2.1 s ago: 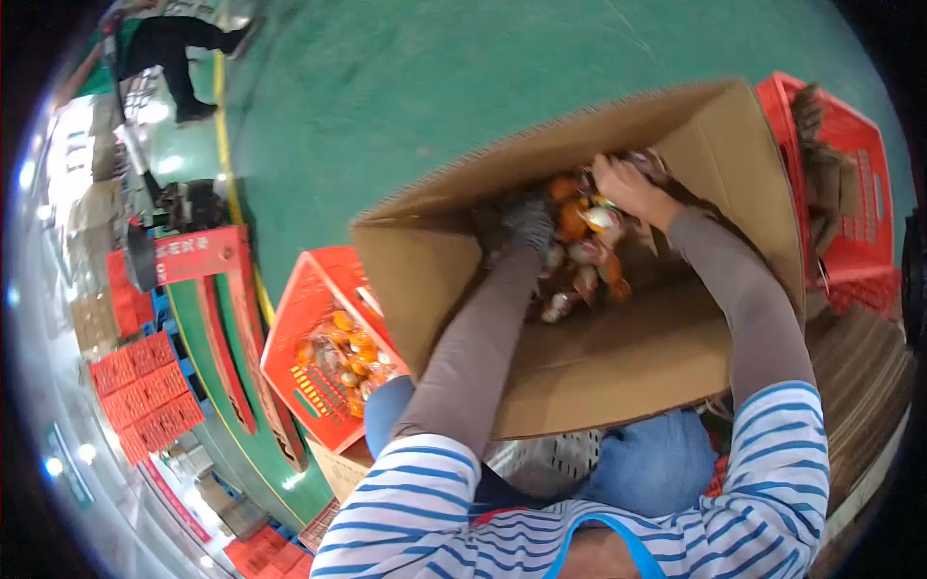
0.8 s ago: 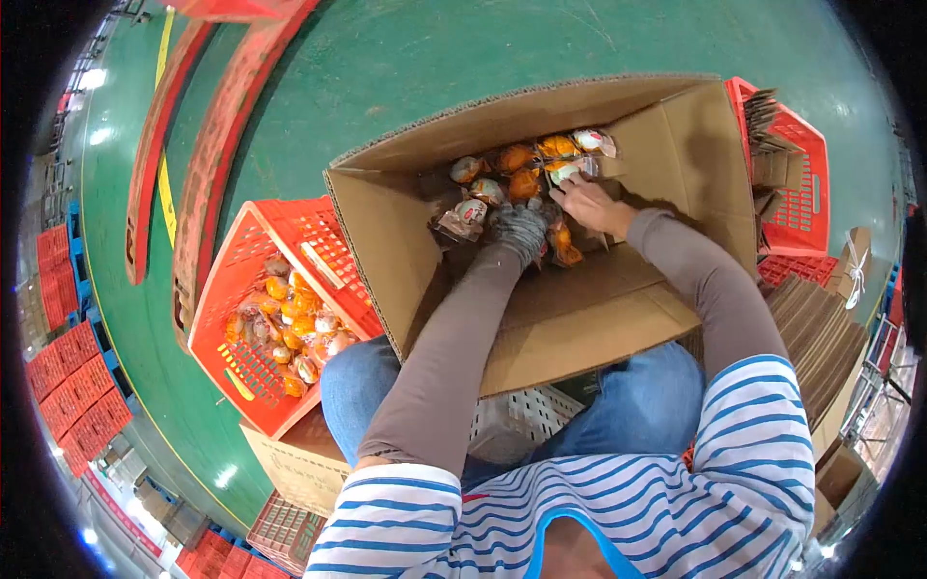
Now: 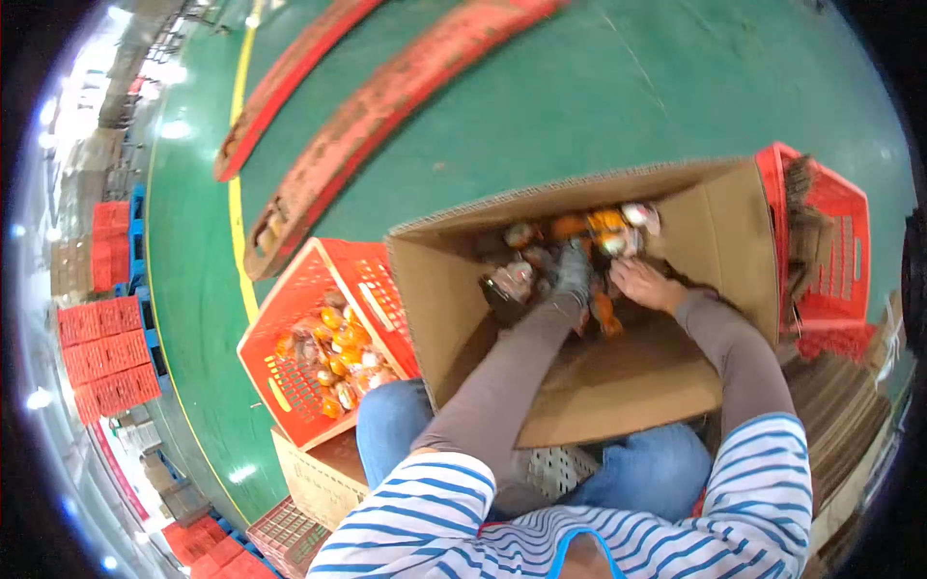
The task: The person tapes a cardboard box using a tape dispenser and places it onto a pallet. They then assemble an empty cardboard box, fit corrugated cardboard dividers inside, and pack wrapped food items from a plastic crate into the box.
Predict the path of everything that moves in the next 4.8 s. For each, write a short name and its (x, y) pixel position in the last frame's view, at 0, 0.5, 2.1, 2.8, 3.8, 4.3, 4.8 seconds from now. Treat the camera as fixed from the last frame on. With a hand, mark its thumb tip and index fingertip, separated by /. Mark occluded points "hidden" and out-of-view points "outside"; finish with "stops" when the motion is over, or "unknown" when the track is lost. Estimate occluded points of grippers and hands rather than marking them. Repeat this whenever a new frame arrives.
open cardboard box with dividers: (587, 297) (587, 297) (433, 508) (439, 491) (456, 460) (482, 417) (480, 427)
closed printed cardboard box: (324, 475) (324, 475) (324, 475) (340, 479) (247, 548) hidden outside
left hand: (579, 256)/(572, 247) (562, 286)/(560, 263) (319, 519)/(317, 509) (320, 552)/(324, 548) outside unknown
right hand: (625, 282)/(615, 272) (600, 303)/(601, 297) (423, 555)/(425, 550) (421, 548)/(417, 536) (404, 533)/(409, 520) (415, 510)/(420, 489) (409, 525)/(409, 502)

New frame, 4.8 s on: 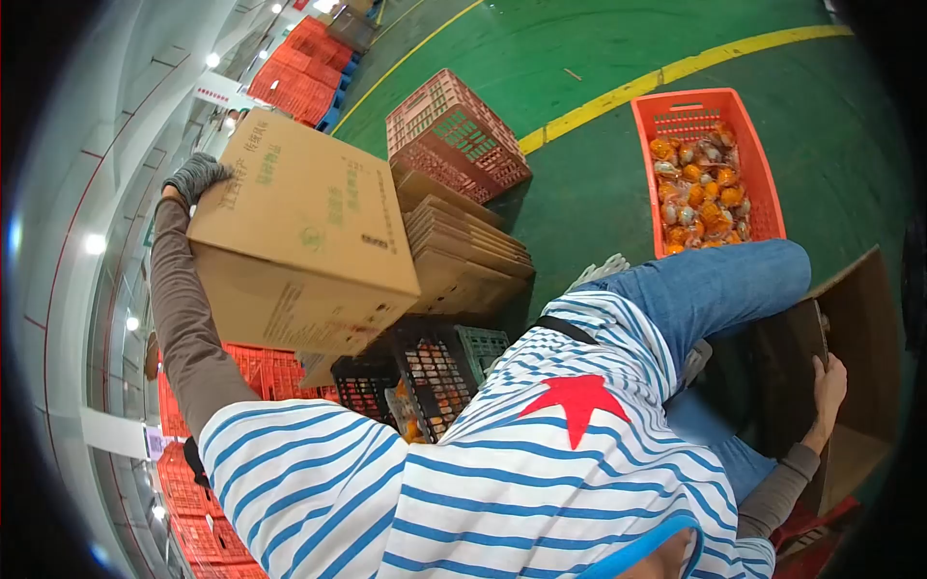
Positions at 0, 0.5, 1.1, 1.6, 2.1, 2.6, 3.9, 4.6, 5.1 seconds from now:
open cardboard box with dividers: (826, 376) (829, 376) (835, 386) (841, 375) (836, 341) (830, 316) stops
closed printed cardboard box: (301, 239) (337, 182) stops
orange plastic crate of wrapped food: (705, 177) (705, 177) (699, 182) (635, 179) (635, 172) (638, 157) (633, 152) (641, 145) (641, 145)
left hand: (225, 171)/(218, 171) (390, 26)/(392, 19) (661, 161)/(648, 154) (575, 172)/(571, 171) (572, 173)/(569, 177) (600, 219)/(597, 225) (632, 189)/(625, 194) (667, 195)/(652, 176) (653, 189)/(653, 173)
right hand: (822, 358)/(829, 353) (815, 358)/(822, 355) (816, 355)/(821, 351) (818, 337)/(826, 336) (802, 311)/(808, 312) (791, 315)/(801, 313) (723, 288)/(732, 285) (842, 205)/(842, 201) (674, 161)/(671, 156)

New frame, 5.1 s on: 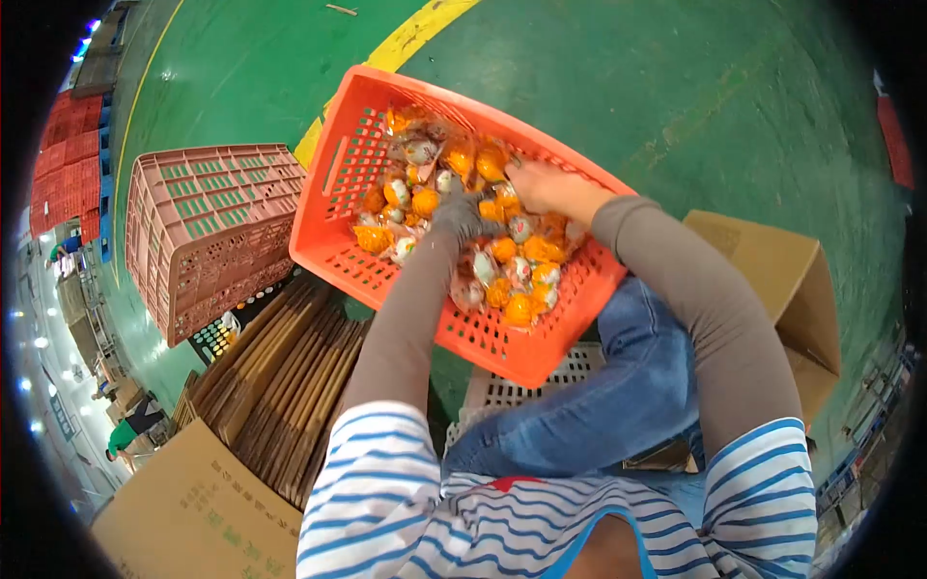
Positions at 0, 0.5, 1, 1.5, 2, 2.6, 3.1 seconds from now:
bunch of wrapped orange food items: (490, 195) (504, 214) (587, 235) (819, 382) (796, 530) (745, 578) (773, 531)
left hand: (498, 232)/(489, 191) (511, 229)/(488, 198) (602, 273)/(586, 209) (812, 386)/(827, 347) (774, 549)/(774, 538) outside (780, 517)/(774, 508)
right hand: (528, 196)/(519, 178) (523, 221)/(504, 197) (610, 277)/(592, 246) (839, 398)/(845, 354) (812, 512)/(810, 497) (772, 531)/(770, 519) (760, 553)/(772, 544)

